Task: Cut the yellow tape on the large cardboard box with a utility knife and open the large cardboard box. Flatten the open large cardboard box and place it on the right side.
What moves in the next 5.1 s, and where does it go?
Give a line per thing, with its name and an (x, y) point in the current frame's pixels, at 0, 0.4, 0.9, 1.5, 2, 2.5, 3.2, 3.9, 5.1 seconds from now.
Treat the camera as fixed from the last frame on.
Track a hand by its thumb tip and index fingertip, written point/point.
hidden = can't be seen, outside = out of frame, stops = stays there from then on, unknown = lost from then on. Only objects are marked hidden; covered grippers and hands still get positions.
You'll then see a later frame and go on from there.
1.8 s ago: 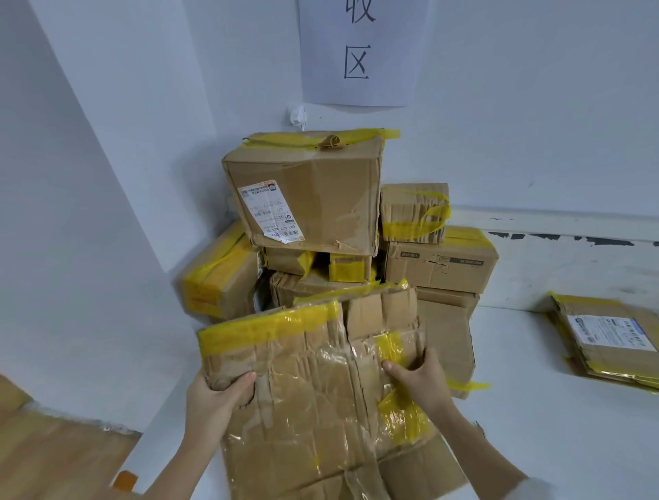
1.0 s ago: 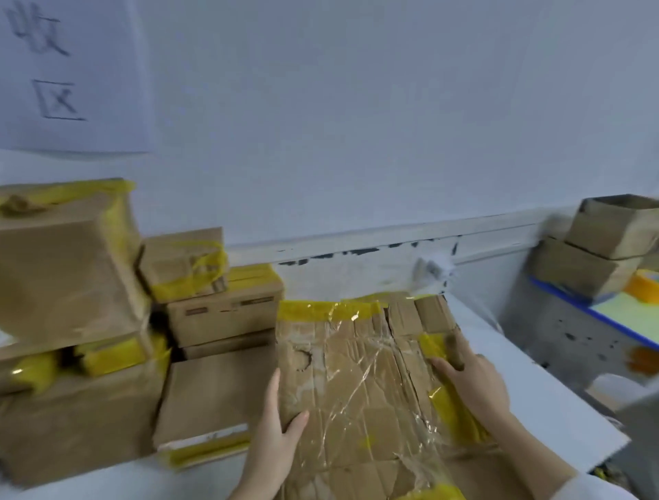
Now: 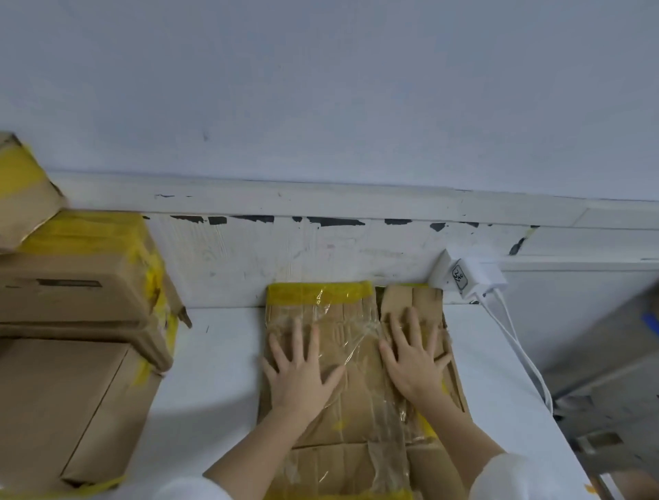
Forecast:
flattened cardboard box with yellow tape: (360, 397) (363, 393) (358, 371) (355, 394) stops
cardboard box with yellow tape and white label strips: (67, 418) (67, 418) (67, 418) (29, 423) outside outside outside outside outside
left hand: (339, 359)/(310, 319) (348, 361)/(340, 322) (303, 362)/(298, 320) outside outside outside outside outside outside
right hand: (380, 336)/(390, 309) (368, 339)/(385, 313) (364, 326)/(387, 304) (78, 403)/(118, 382) outside outside outside/(1, 373) outside outside

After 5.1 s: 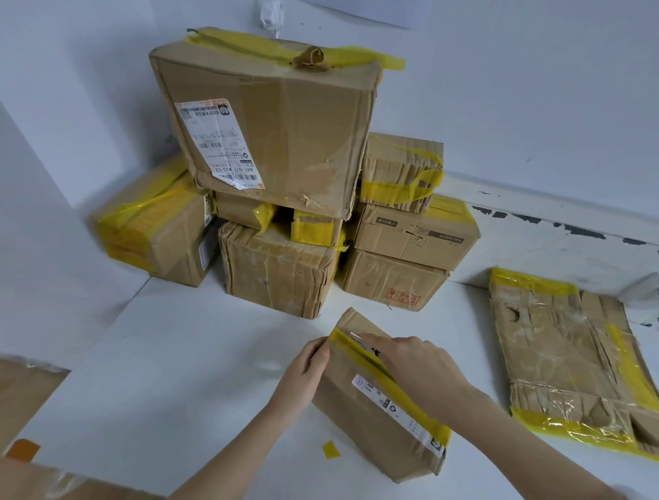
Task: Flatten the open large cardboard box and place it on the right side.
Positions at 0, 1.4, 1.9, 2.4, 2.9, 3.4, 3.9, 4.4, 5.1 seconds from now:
cardboard box with yellow tape and white label strips: (379, 397) (386, 395) (398, 396) (398, 363) (392, 357) (383, 359) (374, 370) (363, 390) (379, 388)
black and silver utility knife: (373, 349) (455, 424) (478, 440) (492, 369) (482, 363) (490, 403) (477, 401) (424, 349) (508, 403)
left hand: (325, 344)/(337, 338) (323, 345)/(338, 324) (387, 361)/(416, 341) (385, 336)/(371, 303) (384, 335)/(370, 301) (372, 335)/(365, 304) (366, 329)/(354, 291) (358, 386)/(330, 367) (398, 390)/(353, 367)
right hand: (383, 345)/(352, 317) (554, 498)/(463, 432) outside/(474, 451) (468, 367)/(448, 356) (462, 365)/(441, 352) (468, 409)/(451, 381) (427, 399)/(429, 413) (388, 348)/(393, 349) (480, 401)/(466, 378)

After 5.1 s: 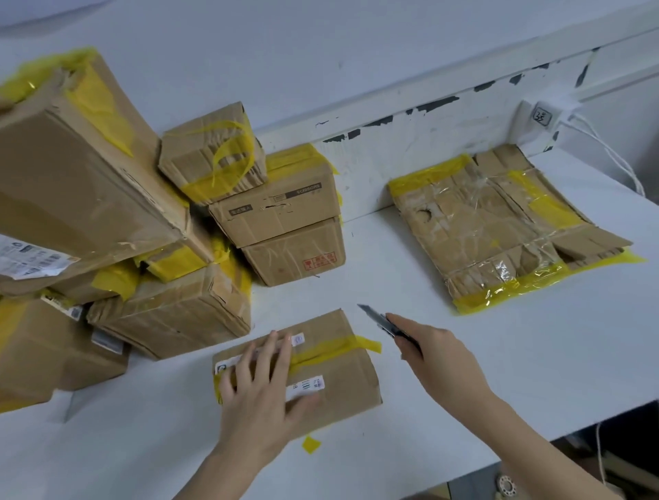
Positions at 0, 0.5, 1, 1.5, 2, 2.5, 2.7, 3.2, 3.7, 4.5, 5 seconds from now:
cardboard box with yellow tape and white label strips: (299, 376) (299, 375) (300, 375) (300, 377) (314, 369) (309, 375) (309, 376) (324, 370) (317, 375) (291, 375) (278, 355)
black and silver utility knife: (393, 329) (383, 348) (393, 370) (431, 376) (383, 341) (403, 378) (403, 378) (403, 378) (403, 378) (403, 378) (396, 354)
left hand: (313, 370)/(284, 364) (302, 352)/(284, 353) (304, 350)/(286, 349) (301, 354)/(284, 353) (308, 356)/(272, 333) (284, 358)/(269, 331) (276, 360)/(276, 344) (303, 356)/(289, 360) (274, 357)/(265, 321) (288, 383)/(276, 383) (271, 355)/(264, 365)
right hand: (396, 328)/(379, 313) (393, 345)/(375, 328) (406, 370)/(386, 341) (433, 382)/(421, 355) (420, 419)/(406, 368) (291, 375)/(326, 317) (303, 373)/(315, 321) (361, 346)/(356, 316) (358, 356)/(344, 356) (335, 291)/(326, 288) (402, 358)/(413, 354)

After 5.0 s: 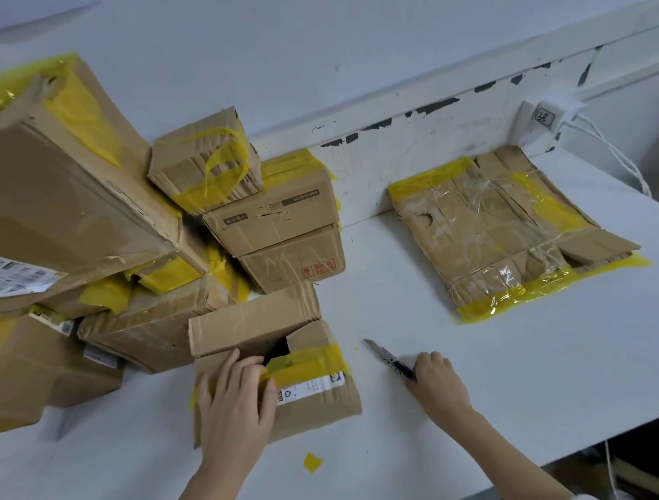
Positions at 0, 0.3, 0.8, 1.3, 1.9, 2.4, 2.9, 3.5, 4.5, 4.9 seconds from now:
cardboard box with yellow tape and white label strips: (276, 371) (276, 372) (276, 371) (276, 372) (274, 378) (271, 378) (270, 379) (271, 380) (277, 385) (284, 395)
black and silver utility knife: (399, 366) (391, 355) (368, 365) (377, 391) (412, 361) (377, 357) hidden hidden (414, 404) (414, 404)
left hand: (268, 372)/(262, 381) (275, 367)/(264, 379) (271, 368)/(256, 380) (275, 365)/(258, 379) (273, 371)/(258, 373) (273, 373)/(259, 371) (292, 402)/(258, 392) (249, 429)/(261, 431) (259, 443)/(208, 359) (256, 456)/(242, 405)
right hand: (406, 369)/(417, 364) (389, 361)/(374, 349) (379, 367)/(372, 373) (388, 396)/(387, 408) (425, 383)/(418, 349) (397, 365)/(377, 324) (333, 344)/(299, 341) (342, 338)/(305, 329) (349, 353)/(318, 308) (352, 389)/(310, 346)

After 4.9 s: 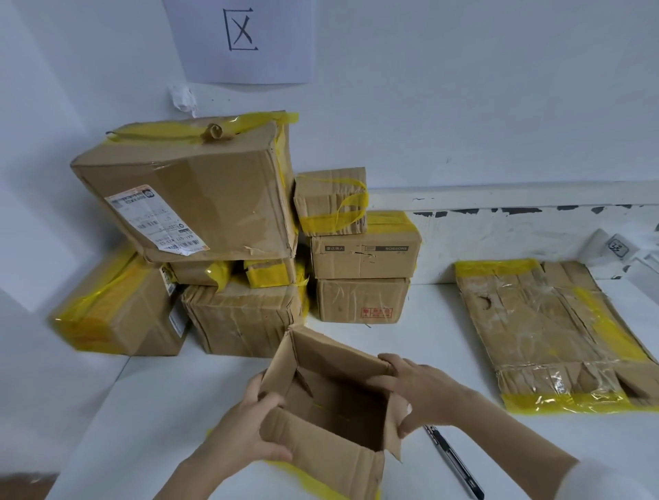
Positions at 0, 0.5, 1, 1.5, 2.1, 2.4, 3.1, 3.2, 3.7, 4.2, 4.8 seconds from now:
cardboard box with yellow tape and white label strips: (332, 410) (354, 398) (346, 439) (334, 435) (356, 430) (355, 432) (352, 436) (352, 435) (350, 436) (342, 435) (354, 431)
black and silver utility knife: (453, 461) (453, 461) (453, 461) (453, 461) (453, 461) (433, 434) (332, 361) (329, 362) (321, 369) (335, 401) (381, 488)
left hand: (298, 455)/(293, 406) (296, 389)/(282, 375) (278, 446)/(285, 472) (318, 371)/(305, 342) (299, 362)/(285, 348) (297, 364)/(286, 352) (302, 365)/(308, 346) (302, 365)/(308, 346) (309, 350)/(309, 357) stops
right hand: (393, 429)/(363, 376) (372, 353)/(377, 325) (352, 376)/(365, 369) (355, 379)/(357, 377) (441, 424)/(449, 418) (438, 443)/(448, 441) (365, 367)/(349, 346) (364, 368)/(349, 352) (358, 376)/(345, 366) (376, 405)/(352, 390) outside/(389, 447)

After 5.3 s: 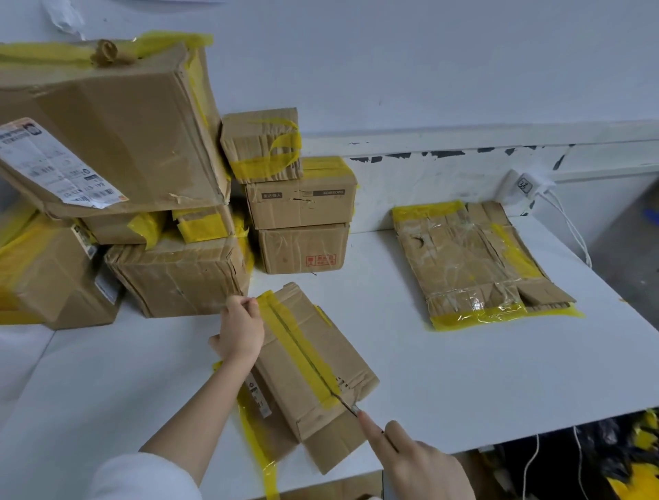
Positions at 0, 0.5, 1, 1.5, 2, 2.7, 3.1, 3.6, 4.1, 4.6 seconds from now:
cardboard box with yellow tape and white label strips: (306, 363) (285, 370) (287, 364) (286, 365) (286, 369) (270, 376) (275, 378) (271, 388) (277, 382) (295, 363)
black and silver utility knife: (353, 410) (356, 351) (363, 327) (354, 326) (365, 349) (402, 358) (396, 351) (416, 374) (411, 363) (406, 354)
left hand: (246, 297)/(246, 304) (242, 364)/(249, 328) (278, 348)/(260, 320) (273, 350)/(259, 314) (276, 352)/(259, 317) (264, 349)/(232, 339) (251, 341)/(237, 335) (235, 367)/(232, 330) (281, 410)/(260, 344) (323, 354)/(279, 341)
right hand: (424, 443)/(370, 428) (426, 423)/(364, 367) (373, 332)/(355, 332) (362, 327)/(348, 333) (372, 356)/(355, 356) (413, 379)/(403, 349) (419, 404)/(412, 367) (274, 377)/(301, 324) (278, 354)/(248, 323) (393, 363)/(405, 359)

